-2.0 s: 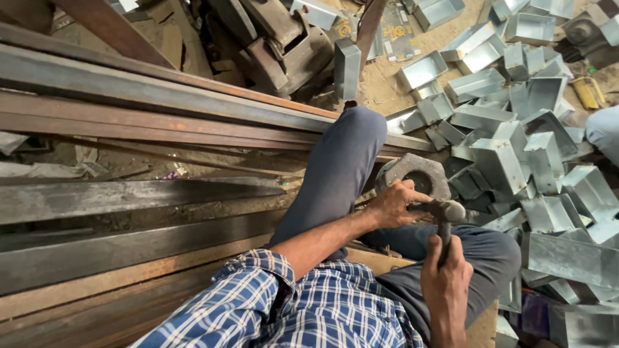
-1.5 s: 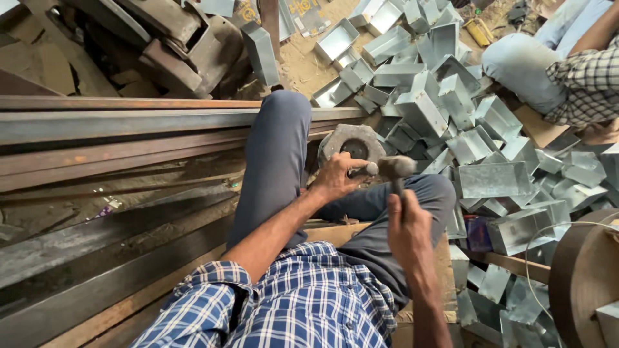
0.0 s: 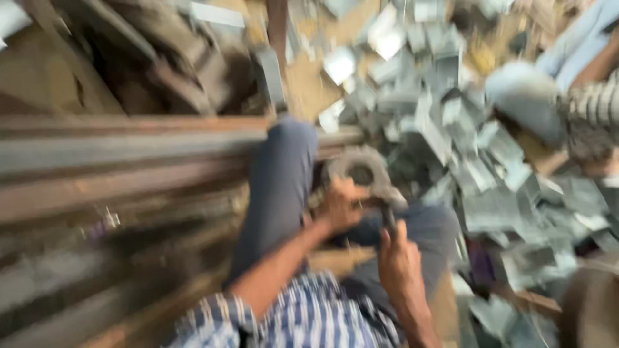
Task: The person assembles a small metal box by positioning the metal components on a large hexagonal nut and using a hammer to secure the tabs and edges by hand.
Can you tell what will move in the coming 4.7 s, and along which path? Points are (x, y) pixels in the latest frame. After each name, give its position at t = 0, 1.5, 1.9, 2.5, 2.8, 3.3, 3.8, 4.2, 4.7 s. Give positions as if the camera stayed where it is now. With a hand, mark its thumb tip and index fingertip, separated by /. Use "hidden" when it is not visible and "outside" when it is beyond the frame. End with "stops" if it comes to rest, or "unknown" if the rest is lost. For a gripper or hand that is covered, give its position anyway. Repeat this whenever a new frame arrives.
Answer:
metal hammer: (389, 217) (557, 286) (454, 212) (448, 219) (440, 232) (543, 279) (484, 227) (483, 242) (395, 207)
steel punch rod: (369, 203) (362, 194) (362, 191) (362, 195) (363, 199) (364, 192) stops
left hand: (372, 208)/(373, 195) (364, 202)/(371, 190) (368, 206)/(371, 192) (367, 206)/(371, 192) (363, 205)/(369, 192) (340, 204)/(346, 159) (332, 193)/(343, 156) (373, 204)/(375, 184) (369, 200)/(368, 186)
right hand: (407, 239)/(414, 240) (456, 255)/(462, 250) (446, 232)/(451, 224) (434, 242)/(436, 244) (410, 248)/(410, 255) (494, 257)/(467, 254) (420, 240)/(422, 234) (462, 247)/(442, 243) (391, 212)/(395, 218)

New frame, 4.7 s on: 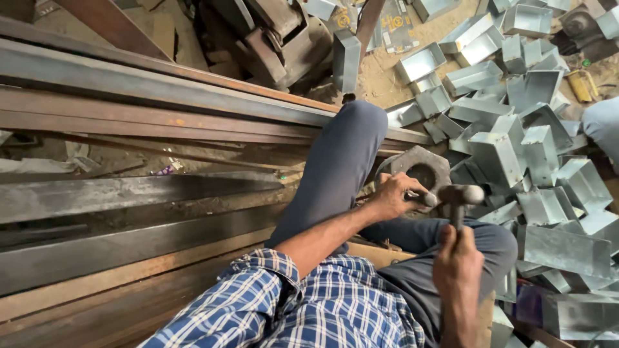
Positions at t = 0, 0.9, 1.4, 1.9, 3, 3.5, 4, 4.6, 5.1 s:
metal hammer: (457, 218) (547, 287) (514, 251) (470, 223) (438, 216) (548, 304) (557, 253) (512, 238) (447, 218)
steel punch rod: (422, 198) (410, 199) (403, 195) (420, 196) (416, 189) (420, 194) (408, 198) (409, 195) (414, 191)
left hand: (425, 207)/(427, 193) (408, 211)/(413, 196) (401, 206)/(404, 193) (422, 209)/(426, 194) (416, 202)/(422, 189) (420, 204)/(424, 190) (406, 204)/(413, 192) (407, 203)/(414, 190) (416, 200)/(420, 186)
right hand: (451, 222)/(453, 230) (505, 274)/(501, 266) (483, 257)/(476, 257) (460, 237)/(459, 245) (430, 225)/(436, 231) (470, 233)/(465, 237) (512, 257)/(499, 255) (477, 254)/(477, 260) (435, 235)/(429, 241)

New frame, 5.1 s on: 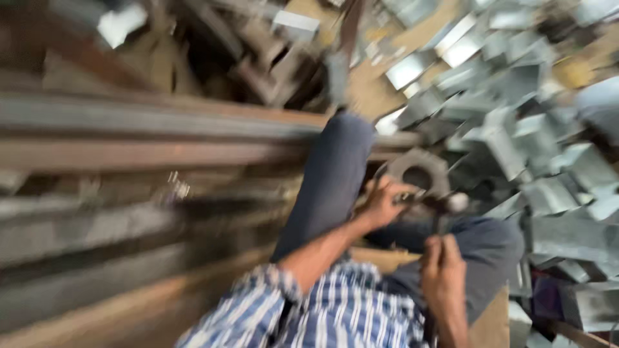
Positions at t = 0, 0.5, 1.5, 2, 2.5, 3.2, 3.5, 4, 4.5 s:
metal hammer: (441, 224) (437, 225) (457, 233) (444, 227) (454, 244) stops
left hand: (411, 207)/(414, 193) (410, 208)/(414, 194) (410, 207)/(414, 193) (410, 209)/(416, 195) (458, 252)/(468, 246) outside outside outside outside
right hand: (433, 242)/(427, 249) (434, 241)/(443, 238) (457, 243)/(447, 243) (443, 230)/(452, 236) (494, 202)/(507, 210) (490, 211)/(490, 211) (474, 213)/(477, 213) (473, 214)/(479, 218) (459, 209)/(467, 210)

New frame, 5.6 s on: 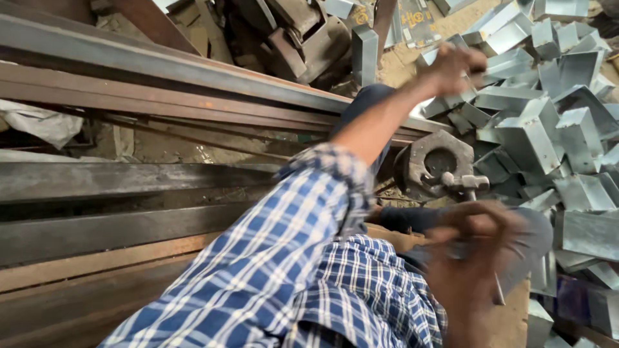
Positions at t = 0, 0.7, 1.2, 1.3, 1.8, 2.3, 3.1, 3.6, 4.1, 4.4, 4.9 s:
metal hammer: (471, 196) (471, 196) (471, 196) (471, 196) (471, 196) (471, 196) (471, 196) (471, 196) (471, 196) (471, 196) (474, 219)
left hand: (483, 81)/(480, 76) outside/(433, 9) outside/(431, 4) outside/(428, 3) outside (457, 17)/(461, 13) (387, 177)/(341, 151) (389, 161)/(379, 164) (353, 149)/(359, 152) (330, 143)/(367, 151) (361, 160)/(342, 147)
right hand: (442, 222)/(478, 207) (404, 204)/(425, 196) (386, 225)/(407, 200) (394, 215)/(403, 194) (365, 258)/(404, 221) (325, 242)/(269, 197) (406, 235)/(451, 199) (349, 200)/(347, 166) (355, 216)/(342, 172) (413, 232)/(437, 204) (458, 230)/(479, 220)

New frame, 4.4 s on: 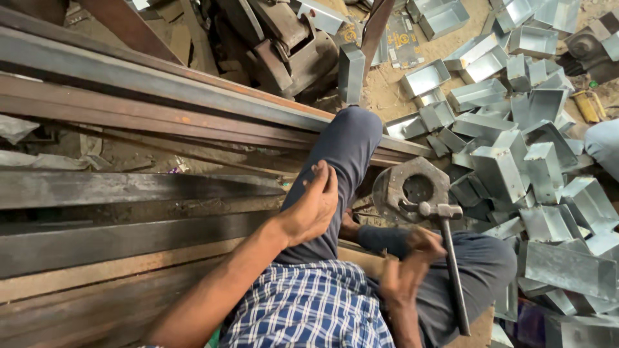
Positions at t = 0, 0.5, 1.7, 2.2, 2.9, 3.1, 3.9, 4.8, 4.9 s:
metal hammer: (451, 258) (450, 246) (419, 232) (428, 268) (440, 272) (467, 255) (547, 261) (546, 316) (421, 233)
left hand: (316, 163)/(352, 171) (347, 182)/(327, 164) (386, 221)/(338, 168) (383, 196)/(417, 157) (384, 204)/(404, 181) (393, 207)/(402, 179) (399, 216)/(408, 158) (411, 206)/(416, 196) (407, 206)/(416, 195)
right hand: (393, 258)/(418, 231) (435, 257)/(455, 248) (411, 239)/(424, 234) (415, 284)/(417, 281) (444, 284)/(426, 303) (467, 269)/(447, 290) (534, 275)/(502, 273) (493, 267)/(481, 272) (419, 240)/(419, 250)

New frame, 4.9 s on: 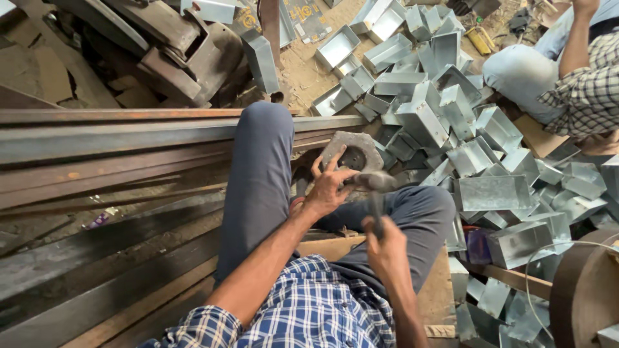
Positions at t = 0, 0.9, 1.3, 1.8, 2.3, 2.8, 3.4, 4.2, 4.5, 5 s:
metal hammer: (375, 206) (474, 217) (390, 200) (415, 202) (478, 250) (416, 199) (409, 193) (533, 258) (377, 202) (403, 204)
right hand: (372, 221)/(375, 230) (445, 230)/(445, 242) (385, 217)/(390, 228) (399, 207)/(402, 225) (454, 212)/(447, 220) (414, 215)/(411, 224) (410, 211)/(404, 228) (466, 234)/(451, 231) (382, 217)/(386, 221) (400, 223)/(400, 228)

